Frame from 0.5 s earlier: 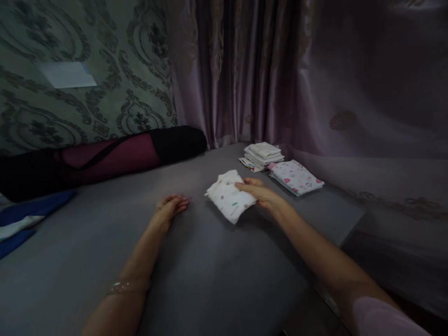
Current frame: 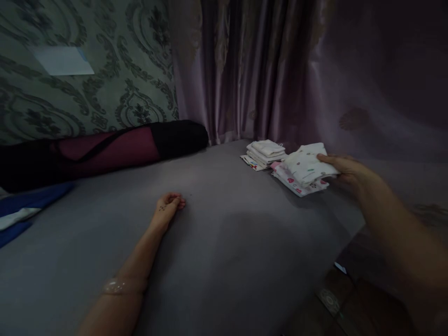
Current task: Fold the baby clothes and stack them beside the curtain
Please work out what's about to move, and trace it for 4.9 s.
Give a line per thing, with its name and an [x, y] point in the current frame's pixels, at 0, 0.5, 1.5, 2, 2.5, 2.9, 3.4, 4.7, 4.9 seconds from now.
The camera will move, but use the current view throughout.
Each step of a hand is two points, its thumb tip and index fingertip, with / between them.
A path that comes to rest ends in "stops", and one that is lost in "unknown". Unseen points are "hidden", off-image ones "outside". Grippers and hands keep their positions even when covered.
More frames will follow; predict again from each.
small white baby garment with tiny prints: [308, 163] [299, 171] hidden hidden hidden hidden hidden hidden hidden
white long-sleeved lion-print baby shirt: [15, 218] [15, 218] [15, 218] [15, 218] [15, 218] [15, 218] outside outside [91, 166]
left hand: [183, 198]/[181, 196] [184, 198]/[181, 196] [178, 197]/[179, 192] [181, 197]/[174, 194] [180, 198]/[174, 195] [177, 203]/[173, 200] outside outside [42, 84]/[51, 71]
right hand: [318, 156]/[317, 157] [309, 163]/[311, 159] unknown

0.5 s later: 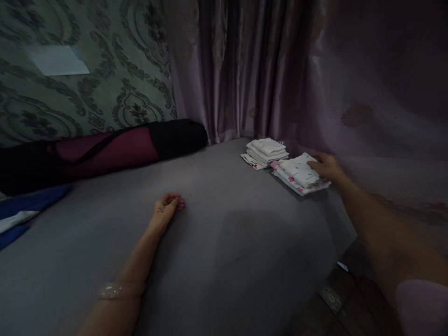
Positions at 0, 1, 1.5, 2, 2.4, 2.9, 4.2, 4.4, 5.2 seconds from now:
white long-sleeved lion-print baby shirt: [14, 221] [14, 221] [14, 221] [14, 221] [14, 221] outside outside [82, 170] [167, 188]
left hand: [183, 199]/[180, 197] [177, 198]/[178, 193] [180, 198]/[173, 195] [179, 199]/[173, 196] [176, 205]/[172, 201] outside outside [28, 84]/[38, 71] [106, 180]/[112, 183]

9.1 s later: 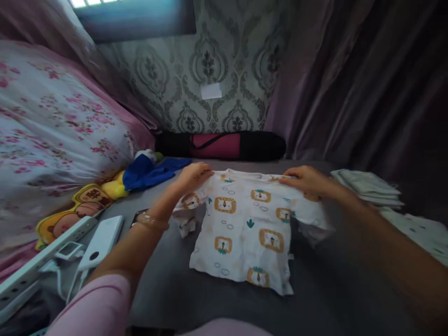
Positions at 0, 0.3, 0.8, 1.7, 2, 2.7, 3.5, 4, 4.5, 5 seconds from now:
white long-sleeved lion-print baby shirt: [246, 224] [246, 226] [245, 217] [242, 215] [241, 215] [241, 217] [240, 217] [242, 217] [242, 215] [243, 212]
left hand: [213, 172]/[212, 174] [219, 183]/[218, 185] [219, 179]/[218, 182] [270, 196]/[272, 188] [272, 195]/[272, 186] [281, 201]/[274, 190] [280, 201]/[274, 190] [280, 200]/[274, 190] [194, 185]/[196, 188] [198, 195]/[197, 197]
right hand: [279, 180]/[282, 183] [269, 189]/[269, 190] [265, 185]/[267, 187] [312, 210]/[312, 210] [335, 197]/[337, 197] [337, 201]/[337, 201] [289, 199]/[294, 194] [315, 204]/[326, 201] unknown

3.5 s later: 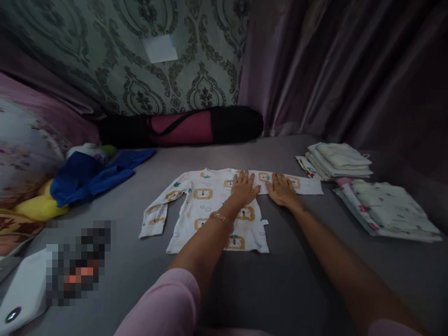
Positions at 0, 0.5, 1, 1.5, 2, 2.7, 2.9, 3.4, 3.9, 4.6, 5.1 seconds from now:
white long-sleeved lion-print baby shirt: [219, 209] [222, 208] [222, 207] [221, 205] [222, 204] [225, 203] [226, 204] [228, 203] [226, 203] [226, 201] [219, 208]
left hand: [259, 187]/[253, 174] [259, 186]/[253, 175] [158, 184]/[161, 186] [164, 195]/[165, 197] [167, 193]/[160, 192] [124, 178]/[123, 179] [126, 178]/[127, 179] [127, 184]/[123, 185] [185, 175]/[183, 171] [148, 183]/[138, 180] [180, 177]/[178, 169]
right hand: [268, 183]/[273, 175] [293, 184]/[304, 179] unknown

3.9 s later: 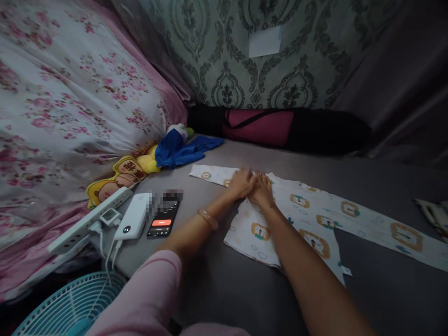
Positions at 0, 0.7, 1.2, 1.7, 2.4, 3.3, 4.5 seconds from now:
white long-sleeved lion-print baby shirt: [287, 221] [285, 218] [277, 223] [281, 223] [281, 223] [285, 227] [282, 223]
left hand: [250, 174]/[248, 169] [214, 170]/[205, 164] [245, 175]/[243, 166] [278, 189]/[274, 177] [277, 225]/[276, 206] [228, 228]/[219, 230] [276, 239]/[269, 211]
right hand: [247, 184]/[250, 173] [248, 181]/[250, 172] [266, 183]/[268, 173] [285, 191]/[289, 181] [286, 222]/[289, 206] [343, 284]/[354, 305] [289, 248]/[291, 226]

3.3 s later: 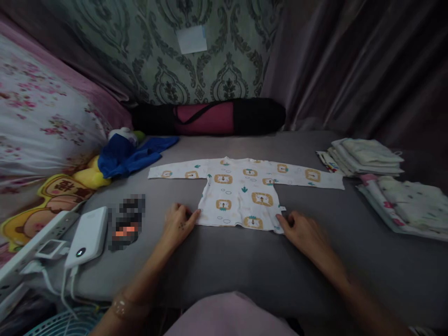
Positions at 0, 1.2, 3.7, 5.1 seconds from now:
left hand: [197, 211]/[190, 216] [237, 204]/[229, 186] [249, 169]/[250, 165] [216, 169]/[214, 163]
right hand: [281, 216]/[290, 227] [246, 207]/[246, 192] [264, 138]/[259, 137] [251, 166]/[261, 159]

